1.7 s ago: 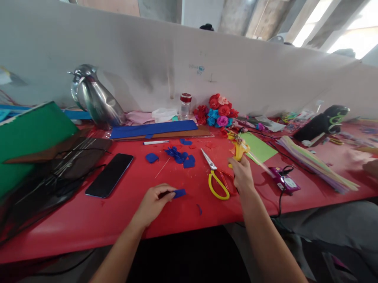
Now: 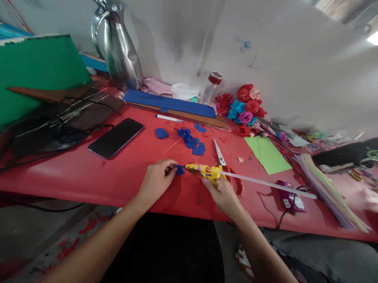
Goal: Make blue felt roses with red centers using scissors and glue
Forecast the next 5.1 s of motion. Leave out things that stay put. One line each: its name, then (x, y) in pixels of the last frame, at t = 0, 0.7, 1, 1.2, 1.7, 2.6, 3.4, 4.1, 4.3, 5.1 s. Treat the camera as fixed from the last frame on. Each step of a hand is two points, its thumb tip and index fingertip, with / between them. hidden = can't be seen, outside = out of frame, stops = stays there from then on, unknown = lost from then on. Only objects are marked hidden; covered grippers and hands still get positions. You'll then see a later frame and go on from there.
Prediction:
yellow hot glue gun: (209, 172) (209, 173) (209, 176) (210, 177) (208, 180) (240, 148) (242, 153) stops
blue felt petal: (180, 170) (181, 169) (181, 169) (180, 169) (180, 169) (178, 157) (196, 149) (229, 131) (227, 134) (208, 135)
blue felt rose with red center: (184, 134) (184, 134) (184, 134) (184, 134) (184, 134) (184, 134) (184, 134) (189, 121) (198, 109) (205, 122)
left hand: (175, 169)/(178, 168) (175, 170)/(179, 170) (175, 168)/(180, 170) (175, 169)/(180, 170) (174, 168)/(179, 170) (175, 156)/(170, 150) (176, 147)/(175, 142) (188, 128)/(187, 128) (197, 120)/(194, 124) (204, 135)/(200, 134)
right hand: (203, 178)/(201, 176) (202, 179)/(201, 178) (203, 182)/(201, 179) (203, 184)/(202, 180) (204, 184)/(201, 186) (225, 152)/(227, 152) (202, 150)/(198, 149) (231, 132)/(229, 132) (229, 134)/(227, 135) (208, 136)/(208, 137)

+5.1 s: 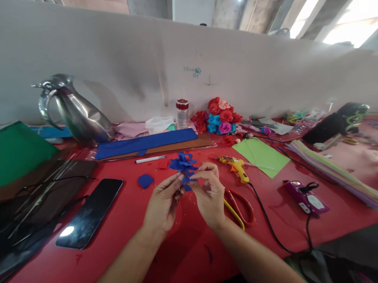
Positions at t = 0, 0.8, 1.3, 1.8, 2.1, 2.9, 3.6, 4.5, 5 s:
blue felt rose with red center: (183, 164) (186, 166) (187, 167) (189, 169) (189, 169) (189, 168) (184, 166) stops
left hand: (186, 180)/(183, 176) (192, 182)/(190, 179) (193, 183)/(192, 181) (194, 184)/(192, 182) (194, 186)/(192, 182) (194, 184)/(190, 185) (187, 179)/(184, 178) (185, 178)/(180, 177) (187, 177)/(187, 177)
right hand: (191, 178)/(191, 181) (197, 178)/(198, 182) (198, 176)/(198, 179) (201, 175)/(199, 177) (200, 176)/(200, 177) (196, 177)/(209, 169) (187, 175)/(191, 175) (187, 175)/(188, 178) (186, 175)/(188, 176)

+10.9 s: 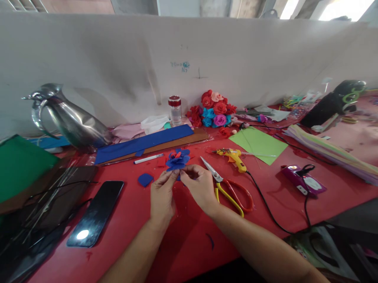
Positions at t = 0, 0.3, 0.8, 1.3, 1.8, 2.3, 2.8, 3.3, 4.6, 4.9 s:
blue felt rose with red center: (177, 160) (176, 161) (176, 161) (174, 162) (174, 160) (173, 161) (171, 163) (174, 160) (171, 164) (177, 175)
left hand: (181, 171)/(179, 171) (181, 170)/(179, 169) (179, 172)/(175, 171) (178, 169)/(176, 174) (180, 170)/(177, 171) (178, 169)/(175, 171) (180, 170)/(173, 173) (180, 170)/(177, 170) (179, 173)/(172, 175) (179, 179)/(173, 182)
right hand: (181, 173)/(178, 174) (180, 174)/(177, 174) (181, 172)/(177, 172) (180, 175)/(176, 175) (180, 174)/(177, 173) (179, 174)/(176, 175) (178, 175)/(174, 175) (179, 173)/(178, 173) (177, 176)/(176, 177) (175, 181)/(176, 176)

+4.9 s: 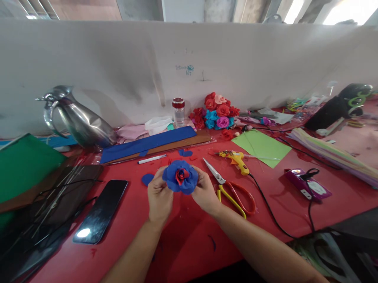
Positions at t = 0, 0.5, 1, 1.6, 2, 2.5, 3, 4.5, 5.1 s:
blue felt rose with red center: (180, 176) (169, 167) (177, 173) (178, 173) (174, 170) (171, 164) (175, 164) (176, 163) (185, 167)
left hand: (182, 179)/(177, 182) (181, 169)/(174, 165) (185, 168)/(181, 176) (178, 172)/(179, 171) (182, 169)/(177, 173) (177, 172)/(174, 172) (182, 170)/(177, 172) (179, 173)/(180, 174) (183, 177)/(186, 176)
right hand: (179, 182)/(179, 177) (184, 175)/(181, 174) (193, 168)/(190, 176) (195, 163)/(196, 179) (193, 167)/(194, 177) (184, 170)/(186, 174) (181, 172)/(179, 170) (182, 176)/(178, 172) (183, 172)/(185, 174)

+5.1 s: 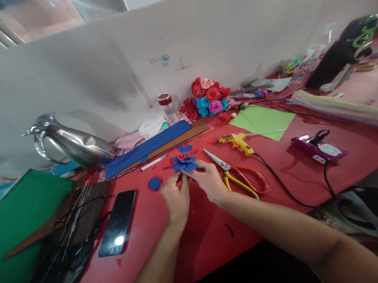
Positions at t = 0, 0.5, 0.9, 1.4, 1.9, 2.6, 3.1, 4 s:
blue felt rose with red center: (184, 164) (186, 166) (185, 172) (185, 174) (182, 172) (180, 170) (174, 170) (166, 167)
right hand: (182, 170)/(185, 171) (188, 168)/(192, 178) (186, 174)/(190, 183) (184, 176)/(191, 185) (179, 180)/(187, 180) (183, 176)/(191, 177) (193, 153)/(188, 159) (187, 164)/(192, 171)

